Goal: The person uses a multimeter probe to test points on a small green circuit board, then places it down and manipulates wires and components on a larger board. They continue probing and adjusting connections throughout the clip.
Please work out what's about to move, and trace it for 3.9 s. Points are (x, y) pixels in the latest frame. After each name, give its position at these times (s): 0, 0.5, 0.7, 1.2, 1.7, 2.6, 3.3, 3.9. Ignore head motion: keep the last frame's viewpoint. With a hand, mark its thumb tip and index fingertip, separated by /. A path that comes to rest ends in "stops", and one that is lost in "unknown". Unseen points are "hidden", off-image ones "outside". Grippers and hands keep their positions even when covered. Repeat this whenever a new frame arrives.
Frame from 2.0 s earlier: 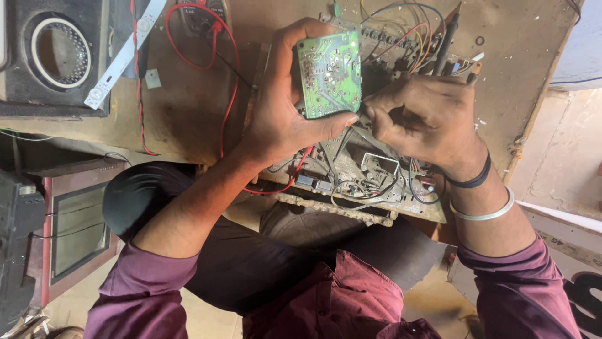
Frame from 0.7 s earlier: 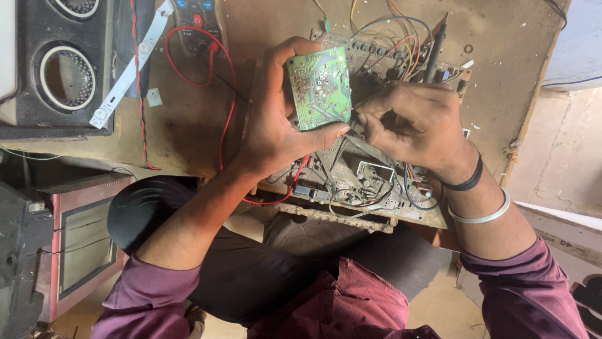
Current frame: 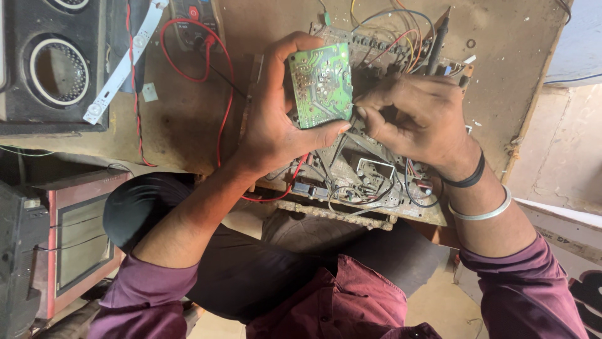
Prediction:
small green circuit board: (321, 85) (321, 86) (322, 88) (322, 89) (323, 91) (324, 93) (333, 83) (330, 107)
left hand: (343, 130)/(313, 51) (342, 132)/(311, 54) (344, 134)/(314, 54) (343, 135)/(314, 56) (344, 136)/(315, 59) (344, 137)/(317, 56) (328, 124)/(320, 37) (305, 133)/(335, 59)
right hand: (361, 109)/(371, 106) (361, 104)/(370, 99) (360, 105)/(368, 99) (361, 106)/(368, 104) (365, 108)/(372, 107) (363, 107)/(370, 108) (379, 81)/(383, 78) (392, 74)/(392, 73)

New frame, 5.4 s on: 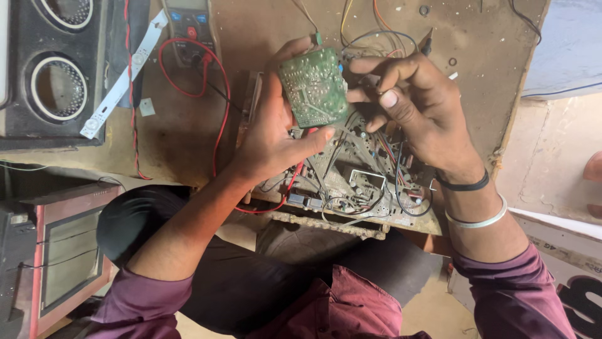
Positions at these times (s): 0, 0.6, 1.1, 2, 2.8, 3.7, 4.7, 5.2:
small green circuit board: (314, 88) (320, 96) (322, 106) (309, 114) (308, 116) (318, 113) stops
small thin metal pin: hidden hidden (364, 86) (346, 108) (345, 106) (356, 85) (348, 102) (345, 102)
left hand: (332, 133)/(304, 54) (340, 125)/(310, 80) (330, 107)/(315, 63) (320, 112)/(302, 96) (317, 112)/(306, 100) (327, 124)/(326, 83) (300, 124)/(322, 82) (311, 133)/(319, 75)
right hand: (384, 92)/(383, 87) (367, 102)/(365, 98) (372, 94)/(368, 84) (356, 114)/(352, 104) (353, 111)/(352, 102) (358, 95)/(364, 83) (354, 104)/(358, 98) (353, 108)/(359, 104)

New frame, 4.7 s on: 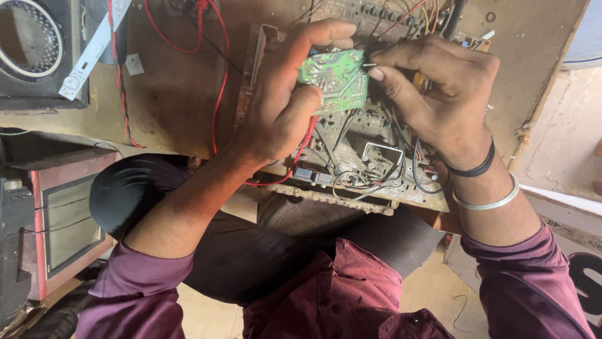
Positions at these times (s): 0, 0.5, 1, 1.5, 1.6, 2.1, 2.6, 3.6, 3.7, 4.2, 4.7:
left hand: (311, 91)/(339, 38) (323, 103)/(337, 28) (327, 103)/(339, 28) stops
right hand: (376, 68)/(382, 61) (375, 73)/(382, 68) (371, 77)/(378, 73) stops

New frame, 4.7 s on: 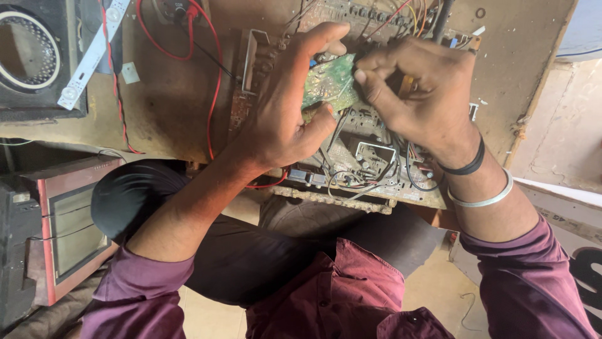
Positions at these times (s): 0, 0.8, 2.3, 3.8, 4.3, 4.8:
small green circuit board: (327, 85) (327, 85) (320, 90) (328, 103) (334, 114) (288, 90)
left hand: (324, 106)/(332, 36) (323, 106)/(333, 34) (321, 80)/(319, 17) (327, 82)/(341, 35) (341, 93)/(354, 45) (299, 40)/(301, 1)
right hand: (364, 73)/(370, 74) (365, 73)/(371, 74) (362, 80)/(367, 70) (374, 94)/(367, 81) (379, 107)/(373, 95) (345, 103)/(339, 82)

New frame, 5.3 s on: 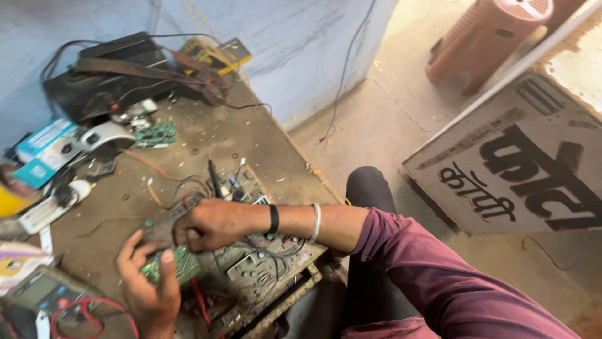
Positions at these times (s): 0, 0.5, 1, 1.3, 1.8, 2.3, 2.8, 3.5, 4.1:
small green circuit board: (171, 266) (144, 262) (140, 270) (128, 273) (134, 268) (135, 268) (133, 274) (133, 281) (134, 274)
left hand: (170, 255)/(136, 237) (173, 265)/(112, 249) (171, 270)/(108, 262) (160, 273)/(90, 264) (165, 271)/(100, 260) (167, 272)/(102, 260) (166, 274)/(98, 262) (167, 278)/(93, 271) (169, 275)/(102, 259)
right hand: (196, 244)/(185, 244) (183, 235)/(170, 232) (171, 252)/(163, 246) (174, 253)/(170, 249) (173, 252)/(173, 247) (172, 255)/(173, 250) (169, 252)/(167, 248) stops

